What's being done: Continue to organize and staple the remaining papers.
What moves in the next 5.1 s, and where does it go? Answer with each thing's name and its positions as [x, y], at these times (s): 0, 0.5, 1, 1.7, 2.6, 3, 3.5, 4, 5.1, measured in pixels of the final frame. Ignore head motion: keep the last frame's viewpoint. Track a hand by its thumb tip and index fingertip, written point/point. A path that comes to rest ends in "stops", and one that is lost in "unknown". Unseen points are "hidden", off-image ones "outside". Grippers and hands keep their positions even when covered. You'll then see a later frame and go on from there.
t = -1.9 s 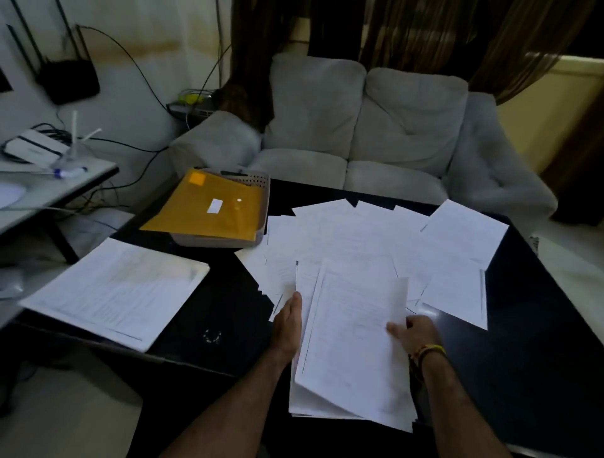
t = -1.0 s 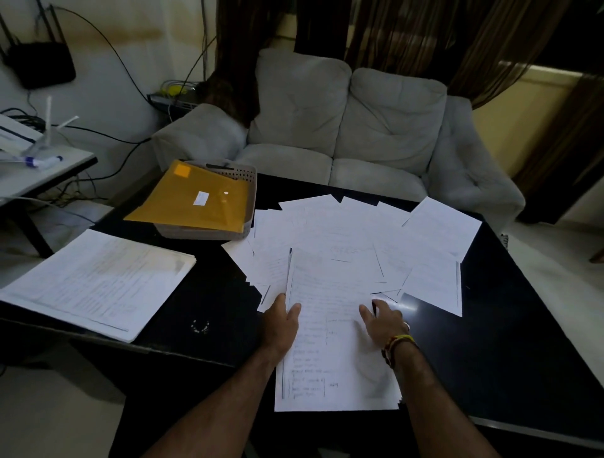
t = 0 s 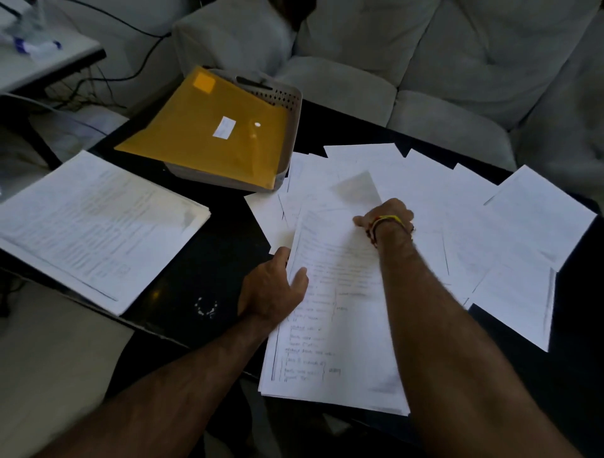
stack of handwritten papers: [335, 307] [339, 309] [336, 326] [333, 313] [421, 291] [422, 296] [404, 267] [390, 258] [340, 337]
white handwritten sheet: [335, 307] [339, 309] [336, 326] hidden hidden hidden hidden hidden hidden
white handwritten sheet: [347, 194] [353, 179] [421, 189] [334, 312] hidden hidden hidden hidden hidden
left hand: [305, 265]/[293, 256] [308, 266]/[295, 258] [302, 267]/[293, 260] [301, 262]/[297, 267] [391, 188]/[391, 114] [387, 195]/[356, 135] [372, 214]/[347, 202] [360, 216]/[333, 201] [303, 246]/[296, 251]
right hand: [355, 217]/[392, 212] [401, 167]/[405, 171] [480, 168]/[479, 176] [376, 272]/[392, 265] [501, 251]/[595, 218] [522, 235]/[593, 212] [444, 242]/[446, 254] [443, 247]/[440, 259] [397, 244]/[412, 240]

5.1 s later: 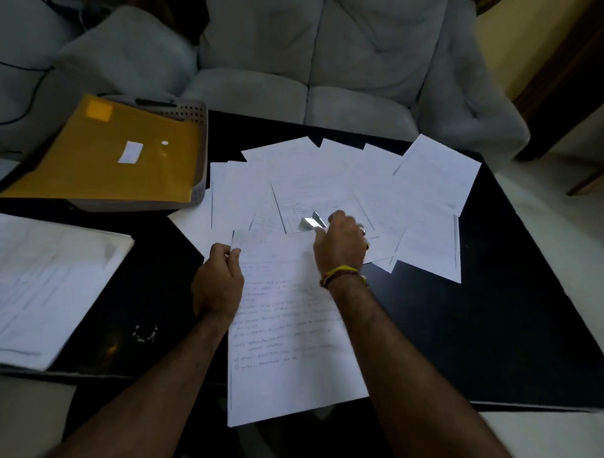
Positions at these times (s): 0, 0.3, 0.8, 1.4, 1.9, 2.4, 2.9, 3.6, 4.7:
stack of handwritten papers: [288, 323] [290, 320] [289, 322] [292, 329] [292, 328] [290, 318] [283, 318] [275, 318] outside
silver stapler: [314, 223] [311, 220] [262, 231] [245, 243] [244, 243] [304, 218] [322, 227] stops
left hand: [233, 248]/[229, 255] [235, 248]/[232, 256] [235, 248]/[233, 246] [241, 245]/[237, 249] [243, 249]/[236, 247] [235, 248]/[233, 248] [238, 246]/[233, 249] [247, 270]/[241, 268] outside
right hand: [320, 225]/[333, 219] [304, 221]/[317, 225] [251, 243]/[259, 226] [241, 255]/[238, 237] [239, 246]/[242, 239] [298, 221]/[316, 210] [293, 246]/[314, 231] [290, 247]/[297, 240] [90, 235]/[79, 215]

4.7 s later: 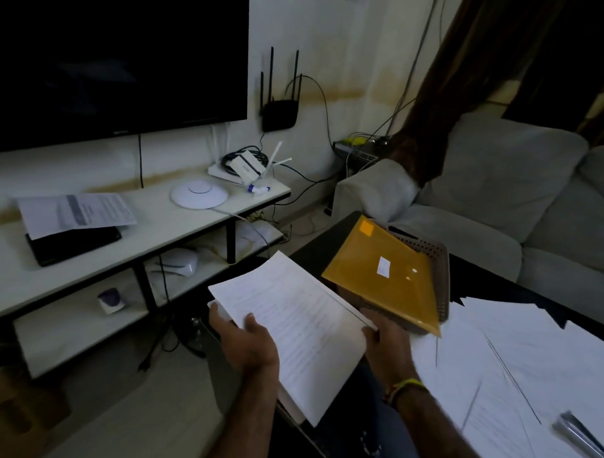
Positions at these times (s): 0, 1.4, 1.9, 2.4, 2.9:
left hand: [248, 316]/[218, 306] [468, 434]/[453, 414] [472, 432]/[462, 414] [510, 414]/[499, 392] [528, 429]/[508, 410]
right hand: [365, 330]/[363, 311] outside [500, 454]/outside outside outside

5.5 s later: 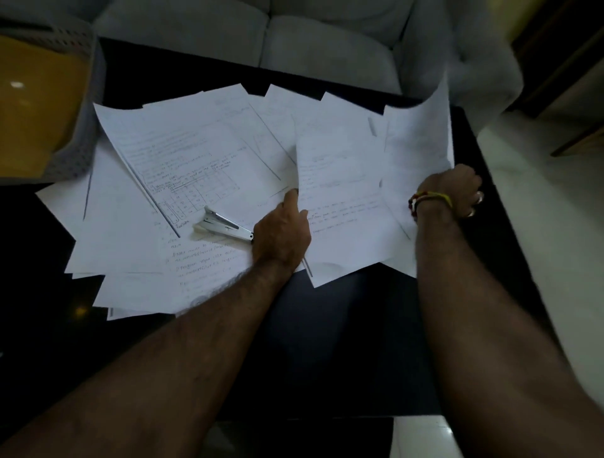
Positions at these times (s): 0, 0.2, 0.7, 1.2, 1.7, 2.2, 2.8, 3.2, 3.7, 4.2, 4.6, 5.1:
stack of handwritten papers: [344, 198] [337, 219] [209, 300] [208, 288] [168, 287] [169, 291] [152, 313] [162, 306] [163, 320] [158, 338] [175, 307] [163, 287]
white handwritten sheet: hidden [457, 121] [204, 267] [190, 290] [145, 294] hidden hidden hidden hidden hidden hidden hidden
white handwritten sheet: [184, 165] [184, 165] [184, 165] [184, 165] [184, 165] [184, 165] [158, 143] [30, 26] [70, 159] [132, 270] [156, 284] [141, 269]
left hand: [304, 209]/[295, 198] [287, 215]/[283, 220] [148, 286]/[153, 301] [146, 291]/[146, 287] [104, 298]/[113, 278] [105, 267]/[108, 274] [107, 273]/[74, 239] [105, 278]/[71, 237] [80, 287]/[64, 242] [77, 274]/[68, 242] [95, 266]/[66, 241] [92, 266]/[85, 272]

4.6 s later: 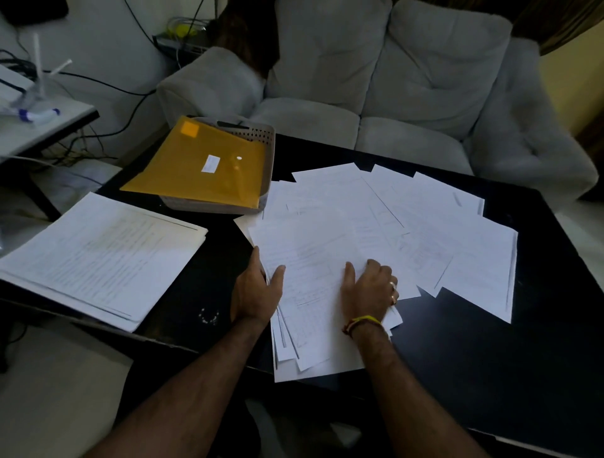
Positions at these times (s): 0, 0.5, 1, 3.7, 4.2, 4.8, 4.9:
stack of handwritten papers: [316, 307] [318, 287] [355, 250] [421, 317] [372, 320] [335, 305] [335, 301]
white handwritten sheet: [316, 283] [317, 266] hidden hidden hidden hidden hidden
white handwritten sheet: [477, 264] [477, 264] [477, 264] [496, 249] [371, 217] [329, 293] [331, 292]
left hand: [278, 266]/[261, 247] [282, 264]/[279, 266] [313, 211]/[291, 182] [383, 283]/[374, 282] [320, 262]/[313, 267] [287, 271]/[288, 271] [290, 277]/[289, 267]
right hand: [352, 267]/[369, 268] [354, 268]/[377, 263] [393, 245]/[411, 238] [538, 294]/[542, 290] [441, 265]/[441, 270] [385, 325]/[394, 318] [386, 328]/[393, 319]

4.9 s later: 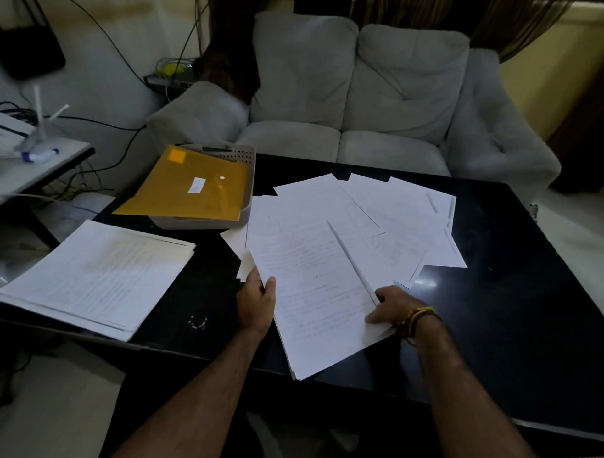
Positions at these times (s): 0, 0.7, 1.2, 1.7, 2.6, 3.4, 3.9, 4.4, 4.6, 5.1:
stack of handwritten papers: [316, 300] [311, 300] [312, 301] [313, 313] [308, 299] [394, 309] [395, 308] [397, 307] [396, 309] [351, 329]
white handwritten sheet: [316, 295] [311, 299] [311, 299] [311, 316] hidden hidden hidden hidden hidden hidden
white handwritten sheet: [382, 250] [376, 247] [346, 227] [326, 210] [308, 298] [395, 308] [397, 307] [398, 306] [397, 308] [352, 330]
white handwritten sheet: hidden hidden hidden hidden [422, 234] [422, 234] [424, 227] [426, 220] [460, 202] [362, 243]
left hand: [272, 281]/[271, 272] [263, 285]/[251, 257] [265, 284]/[251, 255] [263, 283]/[246, 258] [272, 283]/[252, 260] [355, 282]/[345, 253] unknown
right hand: [366, 322]/[372, 313] [369, 273]/[393, 271] [375, 252]/[377, 256] [390, 242]/[391, 248] [360, 296]/[362, 298] [443, 273]/[454, 276] unknown

